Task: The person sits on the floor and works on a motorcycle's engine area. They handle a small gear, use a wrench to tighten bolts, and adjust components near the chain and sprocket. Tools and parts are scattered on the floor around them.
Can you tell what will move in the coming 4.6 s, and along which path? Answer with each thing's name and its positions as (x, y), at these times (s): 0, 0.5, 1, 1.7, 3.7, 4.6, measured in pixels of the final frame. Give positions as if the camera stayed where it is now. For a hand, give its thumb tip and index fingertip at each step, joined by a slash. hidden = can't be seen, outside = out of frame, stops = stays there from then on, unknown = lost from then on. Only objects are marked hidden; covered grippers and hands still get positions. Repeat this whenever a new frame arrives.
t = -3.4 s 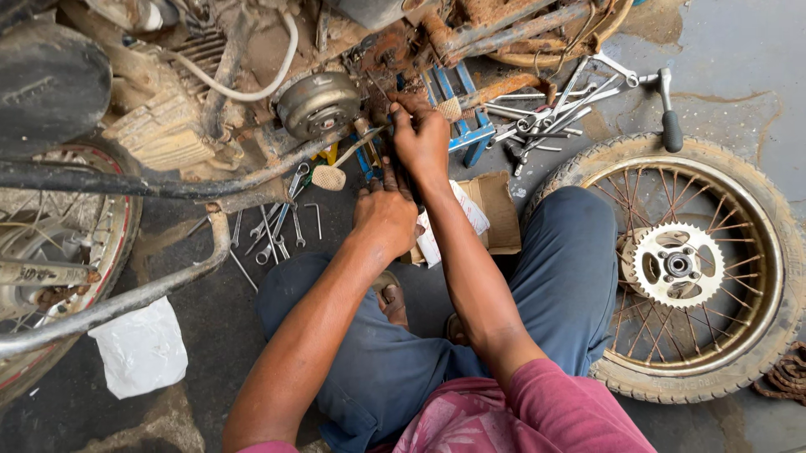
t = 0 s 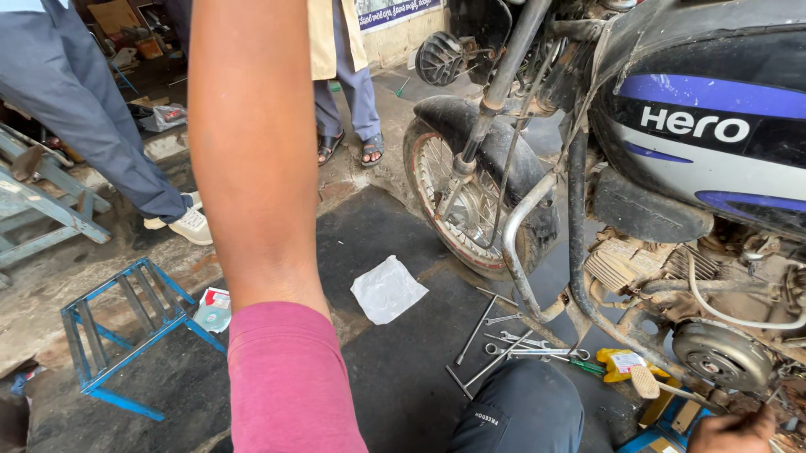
thin metal screwdriver: (768, 401) (767, 406) (776, 413) (778, 419) (780, 429) outside
right hand: (751, 414)/(764, 398) (751, 428)/(769, 410) (760, 442)/(775, 430) (765, 449)/(780, 424) (765, 441)/(786, 437) outside

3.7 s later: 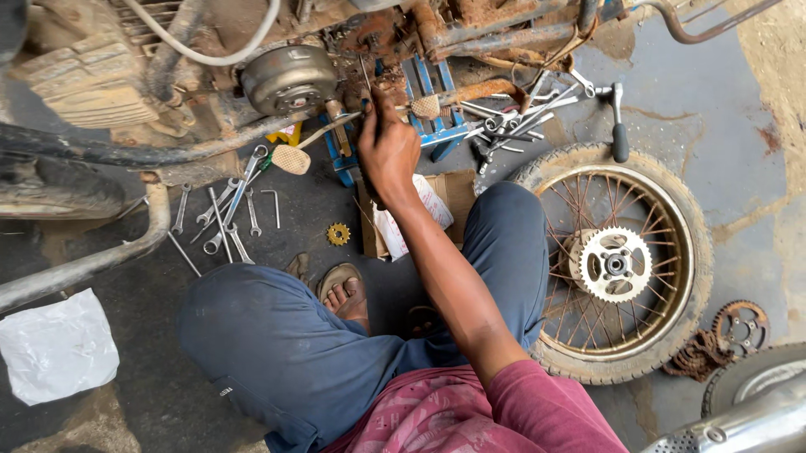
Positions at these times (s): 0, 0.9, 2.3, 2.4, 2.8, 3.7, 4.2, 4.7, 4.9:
thin metal screwdriver: (368, 82) (387, 63) (389, 60) (386, 58) (386, 60) (373, 80) (385, 76) stops
right hand: (371, 104)/(375, 82) (394, 87)/(396, 66) (403, 87)/(387, 63) (404, 87)/(391, 67) (403, 90)/(392, 70) (376, 109)/(375, 85) (388, 94)/(384, 75) (393, 87)/(393, 66) (387, 92)/(388, 73)

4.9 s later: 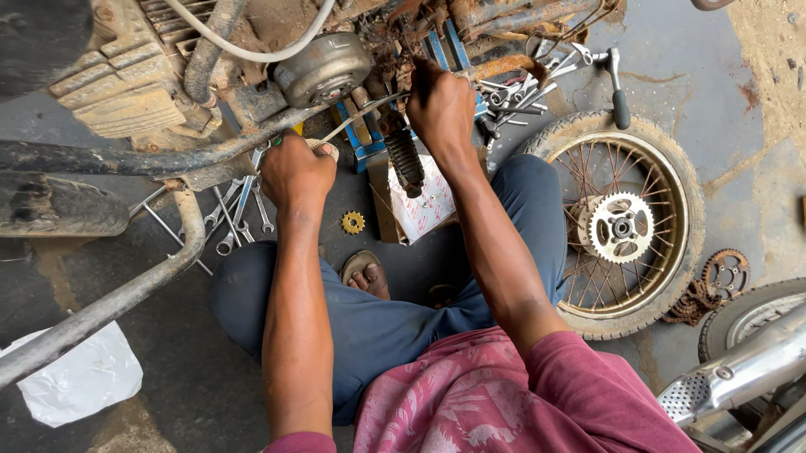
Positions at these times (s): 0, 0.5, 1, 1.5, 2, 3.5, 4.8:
thin metal screwdriver: (414, 55) (406, 55) hidden hidden hidden (374, 51) (377, 41)
left hand: (327, 148)/(301, 151) (325, 151)/(303, 151) (331, 146)/(318, 147) (327, 132)/(321, 114) (342, 133)/(324, 111) (369, 139)/(357, 131) (371, 131)/(356, 128)
right hand: (418, 76)/(416, 55) (416, 78)/(414, 55) (408, 95)/(409, 66) (398, 57)/(409, 58) (402, 56)/(410, 49) (382, 73)/(378, 48) (391, 70)/(385, 46)

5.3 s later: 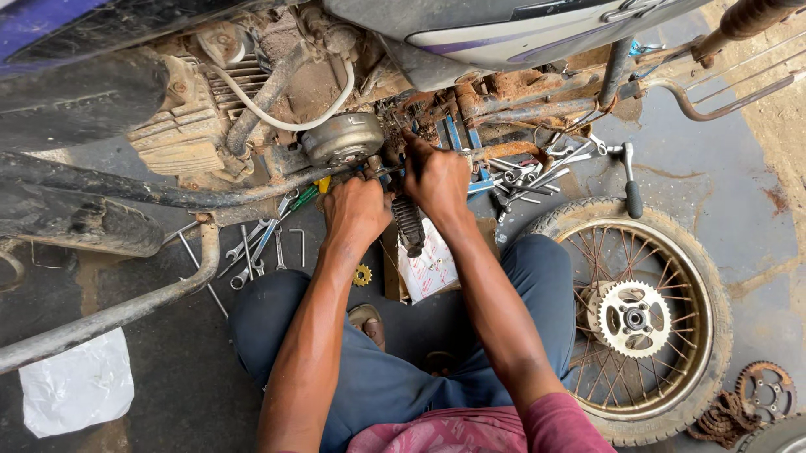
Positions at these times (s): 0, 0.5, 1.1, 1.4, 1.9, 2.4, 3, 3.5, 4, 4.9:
thin metal screwdriver: (404, 131) (412, 125) (409, 130) (406, 126) (419, 119) (417, 120) (413, 121) (411, 130) (438, 121) (433, 119)
right hand: (409, 153)/(404, 130) (417, 147)/(411, 122) (421, 154)/(413, 128) (421, 147)/(411, 122) (427, 148)/(421, 125) (426, 149)/(420, 124) (422, 143)/(416, 122) (420, 149)/(413, 127) (443, 146)/(434, 125) (445, 147)/(434, 120)

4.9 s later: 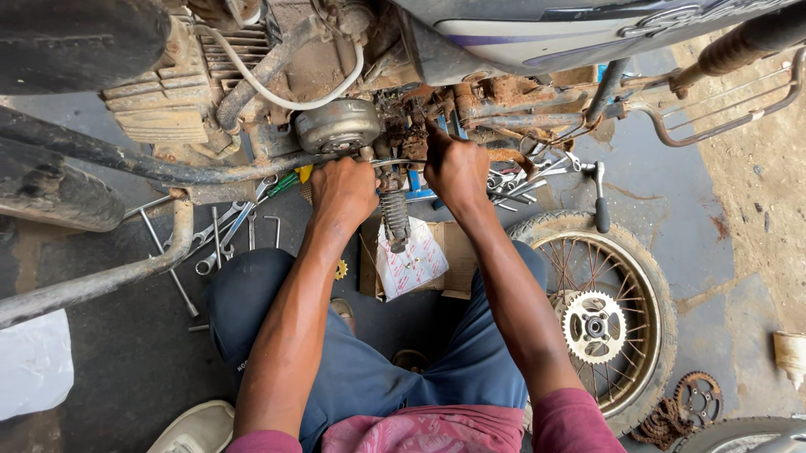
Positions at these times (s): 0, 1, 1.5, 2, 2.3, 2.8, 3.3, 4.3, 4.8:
right hand: (435, 147)/(426, 119) (440, 136)/(432, 116) (439, 136)/(430, 114) (439, 137)/(430, 115) (444, 142)/(433, 125) (446, 149)/(429, 125) (445, 147)/(430, 126) (445, 153)/(428, 125) (445, 147)/(437, 136)

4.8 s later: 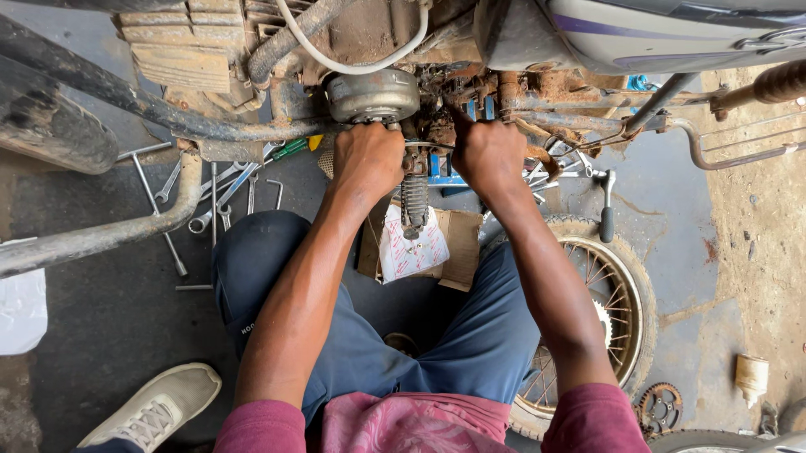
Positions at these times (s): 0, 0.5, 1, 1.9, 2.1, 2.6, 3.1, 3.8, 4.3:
thin metal screwdriver: (448, 104) (454, 106) (442, 104) (461, 109) (466, 105) (454, 117) (466, 107) (479, 104) (474, 98)
right hand: (473, 135)/(466, 122) (466, 137)/(451, 107) (459, 130)/(448, 103) (476, 138)/(481, 148) (482, 132)/(484, 138) (480, 142)/(477, 141) (476, 135)/(475, 133) (478, 121)/(477, 100) (483, 130)/(485, 104)

